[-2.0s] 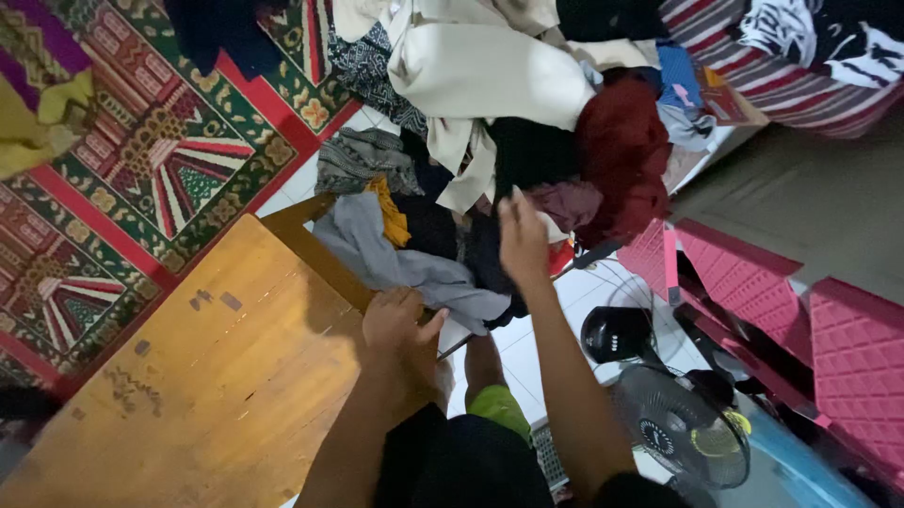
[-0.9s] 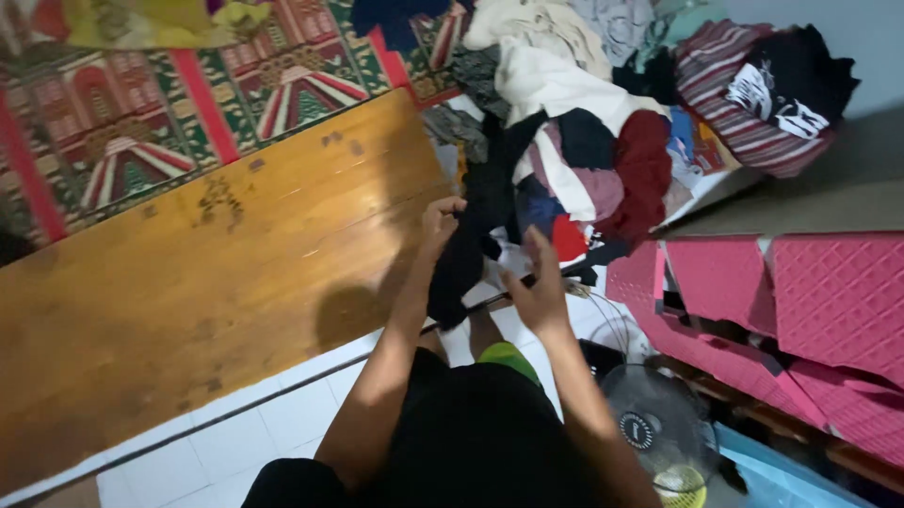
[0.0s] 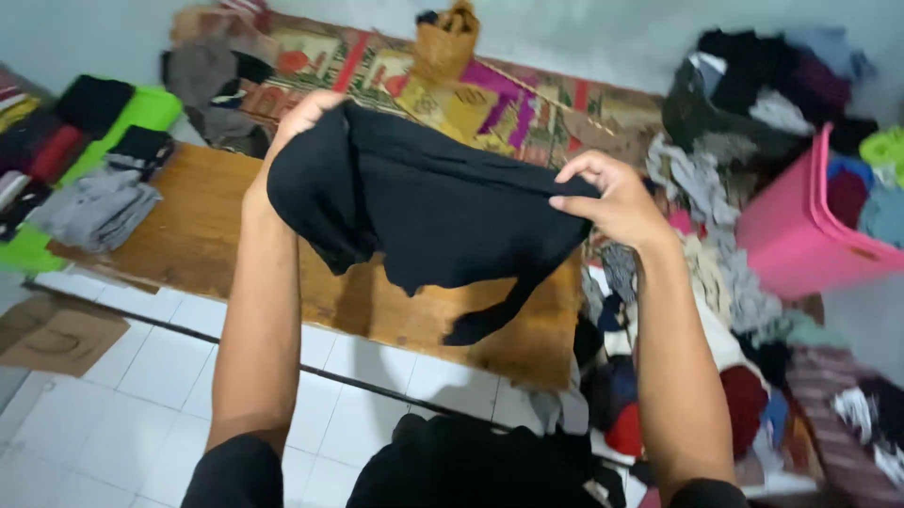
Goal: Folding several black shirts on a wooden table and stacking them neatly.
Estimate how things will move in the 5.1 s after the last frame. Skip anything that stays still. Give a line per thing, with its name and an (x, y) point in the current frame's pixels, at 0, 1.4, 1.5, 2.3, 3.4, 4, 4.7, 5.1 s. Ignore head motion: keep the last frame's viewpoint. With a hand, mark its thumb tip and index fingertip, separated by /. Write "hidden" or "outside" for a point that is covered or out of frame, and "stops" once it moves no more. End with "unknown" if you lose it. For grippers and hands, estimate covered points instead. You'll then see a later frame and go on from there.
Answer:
black long-sleeved shirt: (431, 198) (390, 140) (381, 144) (305, 169) (383, 234) (372, 257) (400, 265) (403, 260)
left hand: (330, 104)/(344, 100) (384, 183)/(358, 145) (382, 185)/(355, 153) (144, 150)/(141, 145) (312, 274)/(323, 277) (306, 275)/(301, 265) (360, 226)/(355, 211) (360, 202)/(354, 186)
right hand: (556, 207)/(559, 180) (355, 79)/(349, 66) (351, 74)/(345, 58) (426, 94)/(423, 96) (410, 126)/(405, 116) (392, 285)/(402, 263) (464, 236)/(477, 226) (469, 230)/(483, 221)

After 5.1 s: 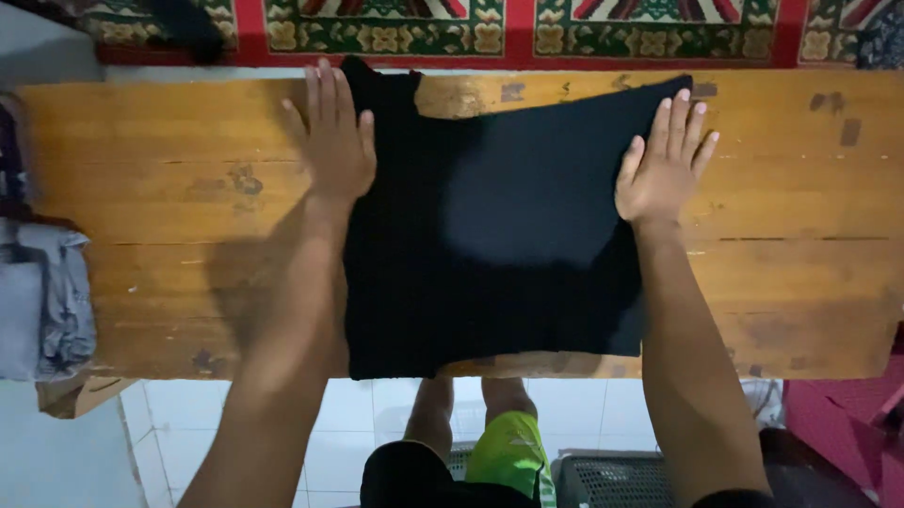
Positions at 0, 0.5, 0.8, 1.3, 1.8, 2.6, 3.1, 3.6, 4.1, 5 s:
black long-sleeved shirt: (494, 229) (485, 224) (478, 224) (491, 228) (511, 250) (504, 253) (499, 279) (509, 277) (520, 243) (530, 226)
left hand: (365, 110)/(335, 68) (332, 162)/(309, 150) (310, 129)/(301, 132) (382, 274)/(345, 241) (377, 382)/(345, 358) (380, 394)/(369, 401) (348, 422)/(352, 419) (319, 406)/(328, 413) (310, 309)/(323, 316) (374, 274)/(353, 263)
right hand: (639, 138)/(668, 99) (636, 153)/(657, 117) (642, 157)/(670, 120) (580, 247)/(617, 209) (644, 397)/(668, 372) (653, 396)/(655, 382) (666, 426)/(668, 421) (678, 401)/(689, 395) (708, 307)/(718, 305) (693, 291)/(718, 255)

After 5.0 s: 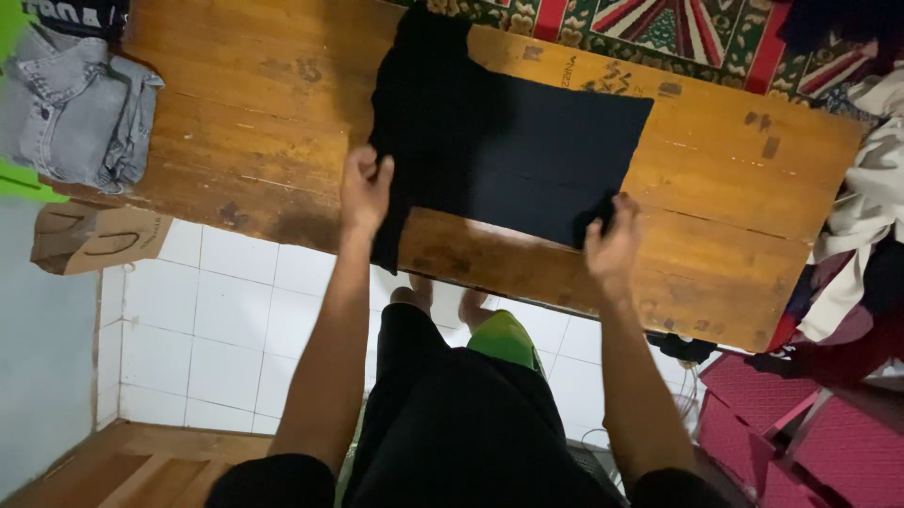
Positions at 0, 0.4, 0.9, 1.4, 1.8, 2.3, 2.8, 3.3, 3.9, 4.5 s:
black long-sleeved shirt: (497, 148) (496, 149) (477, 158) (467, 147) (477, 147) (488, 143) (501, 147) (500, 152) (506, 147) (505, 161)
left hand: (388, 158)/(373, 152) (400, 244)/(389, 242) (425, 226)/(423, 230) (403, 165)/(401, 166) (402, 161)/(407, 161) (401, 166)/(396, 173) (405, 173)/(399, 172) (384, 178)/(382, 175) (468, 191)/(461, 156) (432, 208)/(417, 174)
right hand: (596, 218)/(615, 195) (552, 247)/(572, 216) (461, 265)/(457, 266) (527, 221)/(537, 216) (607, 187)/(626, 165) (667, 131)/(682, 96) (638, 212)/(639, 198) (627, 235)/(639, 214) (525, 218)/(538, 188) (560, 239)/(583, 205)

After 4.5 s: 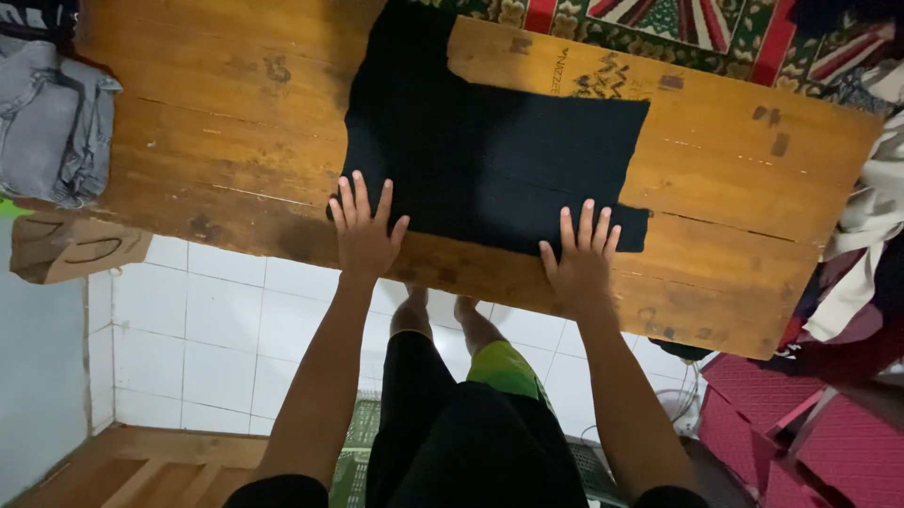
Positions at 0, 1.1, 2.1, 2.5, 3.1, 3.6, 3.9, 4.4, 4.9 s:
black long-sleeved shirt: (483, 162) (488, 202) (485, 195) (477, 205) (461, 233) (461, 231) (463, 222) (475, 200) (462, 201)
left hand: (406, 214)/(388, 178) (383, 176)/(363, 155) (386, 84)/(377, 75) (361, 137)/(356, 137) (339, 208)/(339, 207) (338, 218)/(334, 207) (362, 166)/(348, 150) (382, 41)/(346, 19) (360, 75)/(358, 61)
right hand: (543, 244)/(567, 209) (607, 198)/(618, 177) (633, 161)/(640, 155) (637, 209)/(641, 199) (596, 275)/(599, 269) (573, 285)/(580, 277) (527, 231)/(565, 203) (519, 207)/(567, 179) (519, 214)/(569, 187)

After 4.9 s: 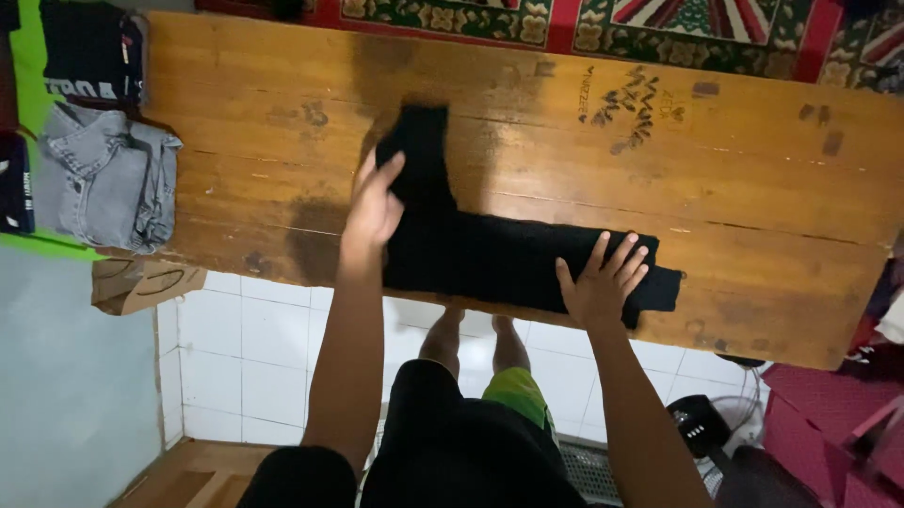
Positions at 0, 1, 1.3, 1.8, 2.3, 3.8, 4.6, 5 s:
black long-sleeved shirt: (501, 260) (478, 277) (459, 274) (457, 284) (477, 300) (539, 287) (555, 291) (561, 291)
left hand: (398, 158)/(394, 139) (404, 338)/(388, 319) (399, 348)/(390, 324) (388, 367)/(394, 351) (404, 363)/(411, 342) (438, 257)/(444, 259) (513, 291)/(503, 249) (523, 305)/(516, 255)
right hand: (559, 264)/(608, 234) (427, 305)/(425, 306) (435, 312)/(431, 307) (425, 356)/(424, 328) (457, 385)/(463, 379) (686, 322)/(706, 308) (608, 312)/(642, 290) (657, 321)/(717, 308)

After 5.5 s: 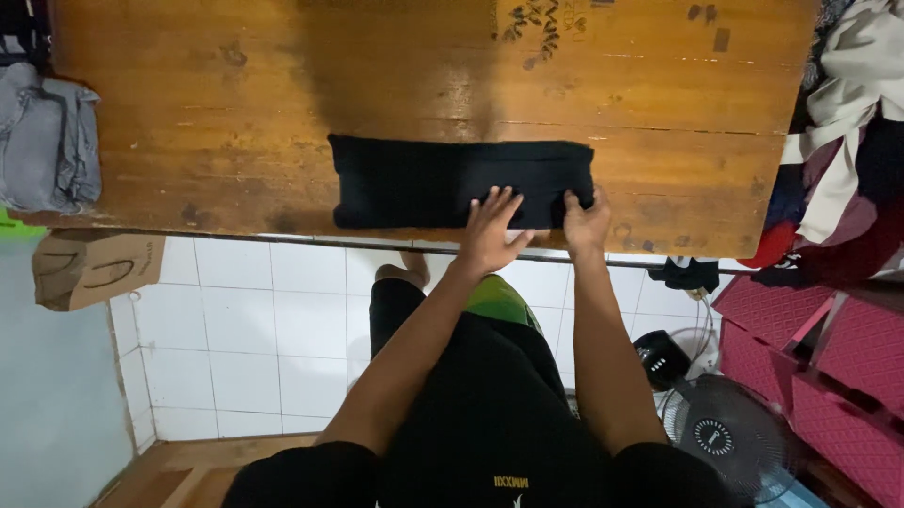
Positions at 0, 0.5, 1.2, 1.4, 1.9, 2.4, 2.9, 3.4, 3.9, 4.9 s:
black long-sleeved shirt: (460, 183) (425, 176) (420, 176) (418, 176) (418, 171) (439, 172) (447, 176) (441, 174) (445, 160) (438, 156)
left hand: (530, 234)/(518, 195) (461, 180)/(444, 165) (427, 182)/(404, 166) (439, 192)/(412, 161) (446, 196)/(451, 176) (458, 211)/(469, 182) (462, 191)/(458, 175) (422, 183)/(414, 169) (447, 176)/(438, 145) (445, 172)/(430, 132)
right hand: (568, 193)/(574, 185) (462, 218)/(471, 186) (481, 217)/(482, 189) (480, 215)/(481, 188) (497, 188)/(506, 173) (508, 183)/(516, 180) (470, 190)/(470, 194) (460, 204)/(461, 176) (452, 173)/(460, 142) (449, 164)/(459, 129)

